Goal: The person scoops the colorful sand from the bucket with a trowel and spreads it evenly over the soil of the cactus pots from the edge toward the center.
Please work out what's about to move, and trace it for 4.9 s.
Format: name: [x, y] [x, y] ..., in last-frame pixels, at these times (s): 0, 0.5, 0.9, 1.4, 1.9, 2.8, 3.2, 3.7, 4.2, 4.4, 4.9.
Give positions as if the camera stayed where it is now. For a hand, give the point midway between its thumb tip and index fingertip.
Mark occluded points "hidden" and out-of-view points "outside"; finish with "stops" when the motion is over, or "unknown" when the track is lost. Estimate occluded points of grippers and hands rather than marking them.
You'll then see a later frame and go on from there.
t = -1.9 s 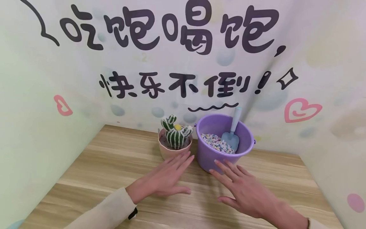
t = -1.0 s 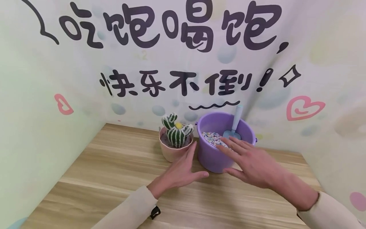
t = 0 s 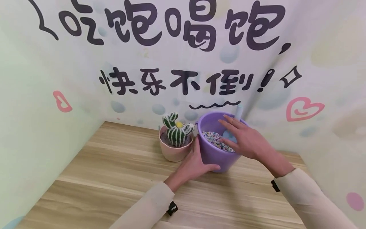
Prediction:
left hand: [207, 148] [211, 144] stops
right hand: [219, 131] [227, 119] [236, 108] [241, 105] [237, 107] [239, 112] [241, 111] [238, 112] stops

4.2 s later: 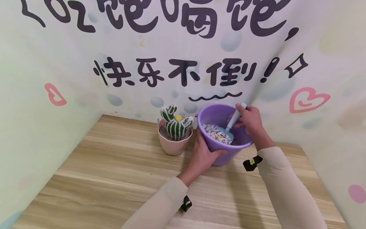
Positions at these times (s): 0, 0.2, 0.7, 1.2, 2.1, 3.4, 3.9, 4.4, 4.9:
light blue trowel: [229, 127] [229, 126] [228, 125] [228, 125] [228, 122] [239, 118] [245, 122] [247, 127] [247, 132]
left hand: [212, 136] [212, 135] [212, 136] [212, 136] [212, 136] [206, 139] [203, 146] [196, 148] [180, 141]
right hand: [236, 106] [236, 106] [237, 107] [237, 106] [241, 105] [258, 104] [267, 108] [271, 113] [274, 119]

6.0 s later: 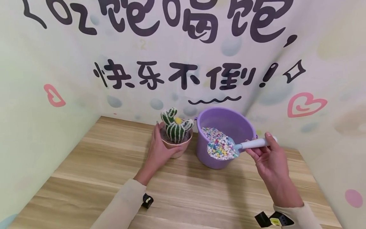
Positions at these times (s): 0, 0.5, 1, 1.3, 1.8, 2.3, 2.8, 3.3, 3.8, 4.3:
light blue trowel: [238, 147] [233, 150] [230, 153] [228, 156] [225, 159] stops
cactus in pink pot: [175, 135] [175, 136] [175, 139] [175, 141] [176, 147] [178, 154] [181, 161] [184, 169] stops
left hand: [170, 134] [171, 135] [168, 138] [168, 140] [168, 145] [169, 151] [171, 157] [174, 164] stops
right hand: [264, 134] [258, 138] [257, 141] [255, 145] [251, 148] [252, 151] [252, 153] [253, 155] [249, 152] [248, 149]

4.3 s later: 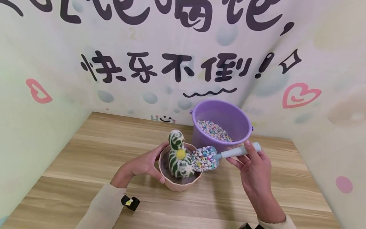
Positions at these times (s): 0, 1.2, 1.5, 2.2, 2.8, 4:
light blue trowel: [220, 156] [222, 155] [222, 155] [223, 153] [224, 152] [223, 147]
right hand: [244, 143] [246, 140] [247, 140] [246, 139] [248, 137] [246, 132]

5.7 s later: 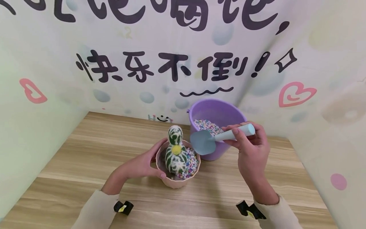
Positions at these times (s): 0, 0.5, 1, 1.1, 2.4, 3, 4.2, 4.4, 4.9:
light blue trowel: [217, 138] [228, 127] [237, 113] [234, 112] [225, 111] [221, 112] [217, 116] [218, 118] [221, 119]
right hand: [236, 127] [254, 112] [261, 98] [257, 96] [236, 96] [228, 97] [221, 101] [223, 101] [230, 100]

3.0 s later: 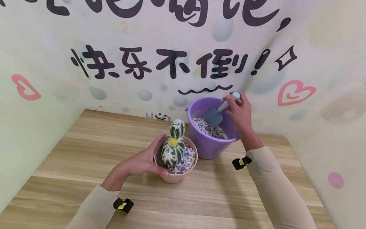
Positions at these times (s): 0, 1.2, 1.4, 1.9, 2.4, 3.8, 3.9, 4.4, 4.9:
light blue trowel: [220, 110] [216, 114] [217, 116] [220, 118] [220, 119] [216, 118] [216, 118] [217, 115] [225, 110]
right hand: [227, 95] [220, 100] [222, 99] [229, 99] [231, 99] [229, 98] [229, 98] [232, 98] [242, 96]

